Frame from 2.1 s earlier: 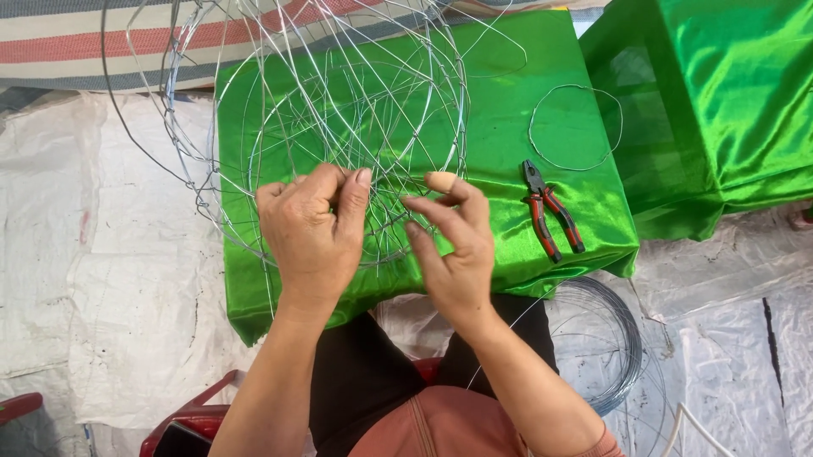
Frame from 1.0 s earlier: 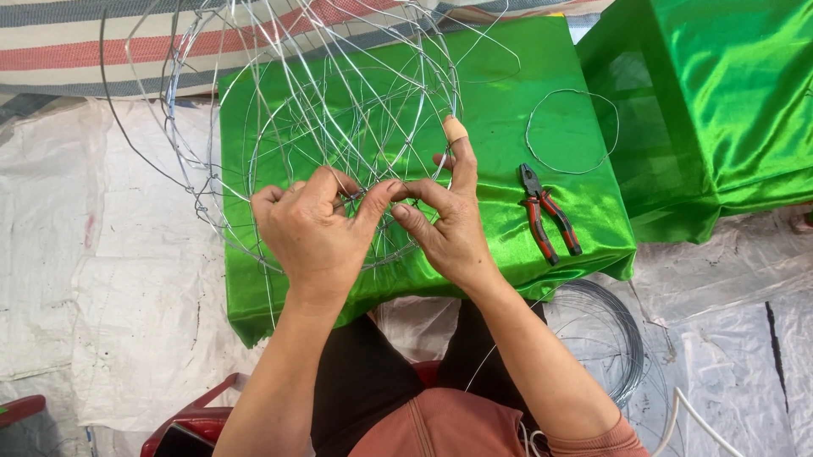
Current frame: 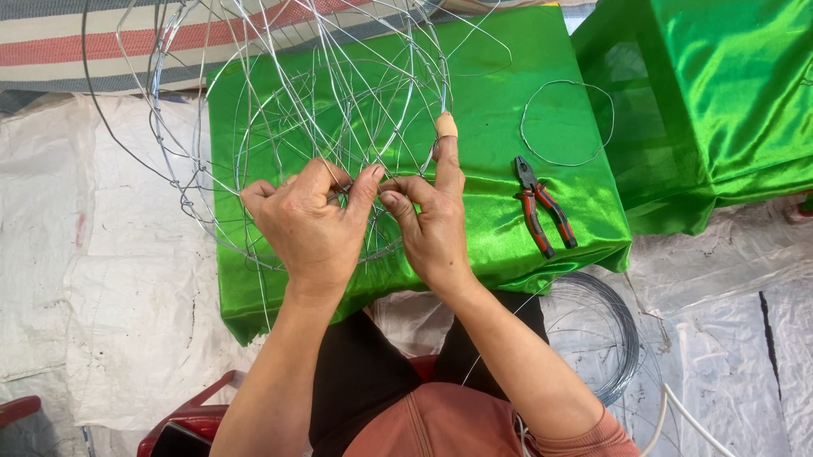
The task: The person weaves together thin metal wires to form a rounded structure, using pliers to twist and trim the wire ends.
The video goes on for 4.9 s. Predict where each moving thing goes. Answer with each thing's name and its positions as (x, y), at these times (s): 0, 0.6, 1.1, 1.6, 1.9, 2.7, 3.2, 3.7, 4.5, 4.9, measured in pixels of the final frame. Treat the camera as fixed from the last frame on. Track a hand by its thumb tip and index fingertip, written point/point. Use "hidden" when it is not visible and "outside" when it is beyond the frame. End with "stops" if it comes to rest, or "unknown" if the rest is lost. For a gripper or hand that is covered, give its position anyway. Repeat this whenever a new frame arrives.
rounded wire cage frame: (305, 108) (301, 112) (286, 122) (281, 123) (281, 126) (272, 130) (283, 131) (296, 150) (319, 150) (310, 148)
left hand: (384, 166)/(348, 185) (322, 136)/(278, 96) (355, 139)/(344, 95) (347, 129)/(333, 131) (351, 141)/(332, 123) (341, 143)/(322, 123) (339, 140)/(319, 120) (299, 216)/(259, 157) (339, 284)/(334, 279) (331, 286)/(323, 281)
right hand: (383, 187)/(377, 184) (371, 189)/(366, 180) (374, 201)/(365, 191) (368, 201)/(366, 201) (368, 201)/(367, 201) (360, 199)/(369, 201) (355, 191)/(365, 193) (427, 229)/(425, 205) (435, 298)/(427, 291) (429, 304)/(421, 297)

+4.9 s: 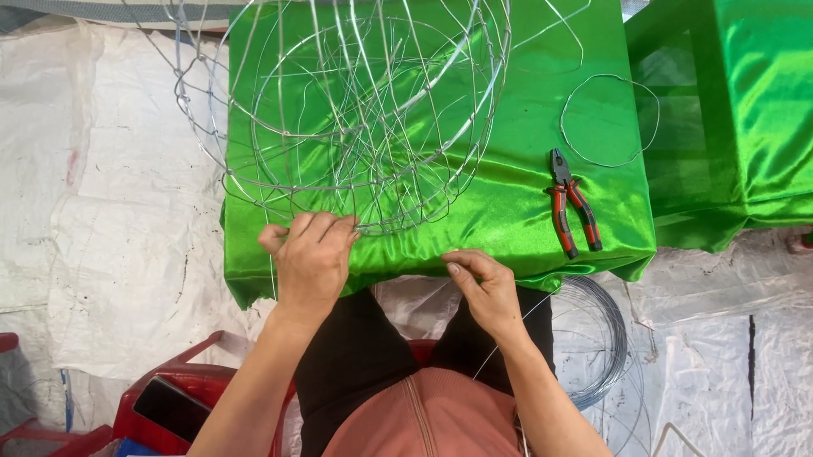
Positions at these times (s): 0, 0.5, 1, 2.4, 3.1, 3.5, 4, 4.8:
rounded wire cage frame: (353, 86) (349, 81) (356, 78) (348, 90) (371, 81) (388, 89) stops
left hand: (357, 232)/(349, 226) (385, 216)/(387, 209) (402, 210)/(392, 197) (399, 241)/(389, 241) (396, 257)/(392, 235) (365, 302)/(362, 286) (407, 326)/(410, 315) (494, 378)/(491, 376)
right hand: (450, 264)/(443, 256) (442, 266)/(434, 260) (418, 268)/(410, 259) (422, 245)/(425, 231) (450, 246)/(447, 238) (448, 252)/(446, 245) (446, 255)/(443, 247) (510, 330)/(505, 316)

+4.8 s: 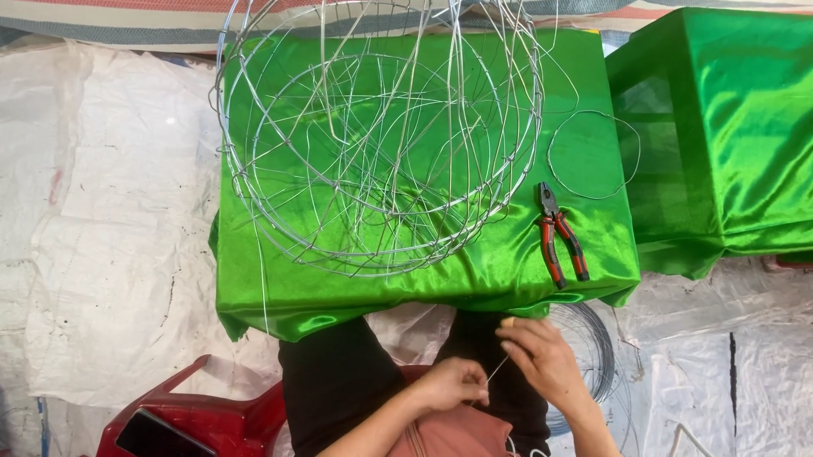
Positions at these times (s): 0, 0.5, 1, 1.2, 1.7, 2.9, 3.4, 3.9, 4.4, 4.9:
long curved wire strand: (500, 364) (418, 331) (453, 339) (418, 402) (374, 433) (486, 389) (471, 329) (449, 319) (471, 321) (490, 348)
left hand: (488, 394)/(485, 392) (300, 354)/(312, 349) (395, 422)/(405, 366) (405, 393)/(424, 387) (280, 364)/(294, 337) (421, 360)/(436, 358) (435, 315)/(440, 305) (430, 333)/(437, 330) (458, 350)/(459, 329) (456, 332)/(431, 339)
right hand: (503, 346)/(498, 332) (518, 349)/(516, 343) (507, 360)/(501, 352) (458, 399)/(453, 396) (411, 450)/(414, 442) (523, 401)/(508, 383) (489, 347)/(482, 337) (465, 332)/(450, 321) (496, 327)/(484, 326) (508, 361)/(529, 366)

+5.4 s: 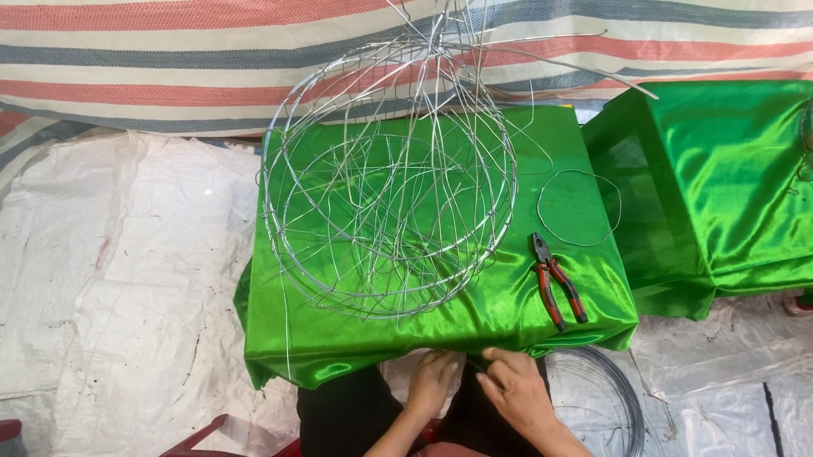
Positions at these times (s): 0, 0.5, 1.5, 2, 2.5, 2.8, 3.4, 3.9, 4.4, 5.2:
long curved wire strand: (473, 363) (496, 366) (484, 379) (486, 383) stops
straight wire strand: (285, 312) (285, 312) (285, 312) (285, 312) (285, 312) (285, 312) (291, 305) (294, 324) (292, 318) (287, 389)
left hand: (453, 361)/(456, 352) (463, 391)/(456, 354) (472, 397)/(459, 357) (448, 394)/(445, 365) (334, 386)/(327, 375) (301, 341)/(293, 334) (289, 305)/(294, 315) (303, 306)/(294, 311) (294, 306)/(300, 321) unknown
right hand: (479, 377)/(493, 381) (496, 382)/(529, 349) (500, 374)/(527, 350) (531, 374)/(567, 345) (606, 356)/(639, 333) (574, 341)/(579, 322) (524, 353)/(518, 343) (495, 349)/(487, 342) (484, 353)/(476, 347) (396, 395)/(387, 397)

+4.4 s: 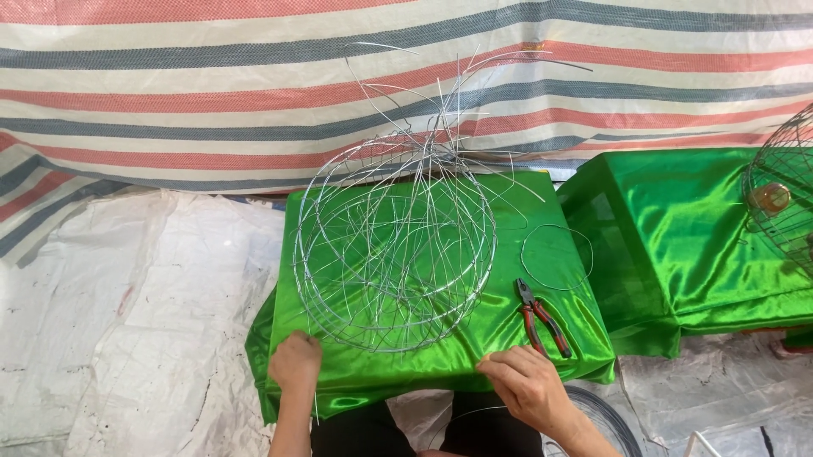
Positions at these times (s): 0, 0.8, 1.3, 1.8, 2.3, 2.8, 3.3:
straight wire strand: (311, 343) (317, 392) outside (343, 420) (228, 391) (601, 149) (335, 106)
right hand: (488, 372)/(480, 366) (410, 404)/(402, 406) outside/(308, 431) (367, 424)/(358, 420) (359, 453)/(349, 447) (429, 270)/(427, 269) (399, 246)/(396, 250)

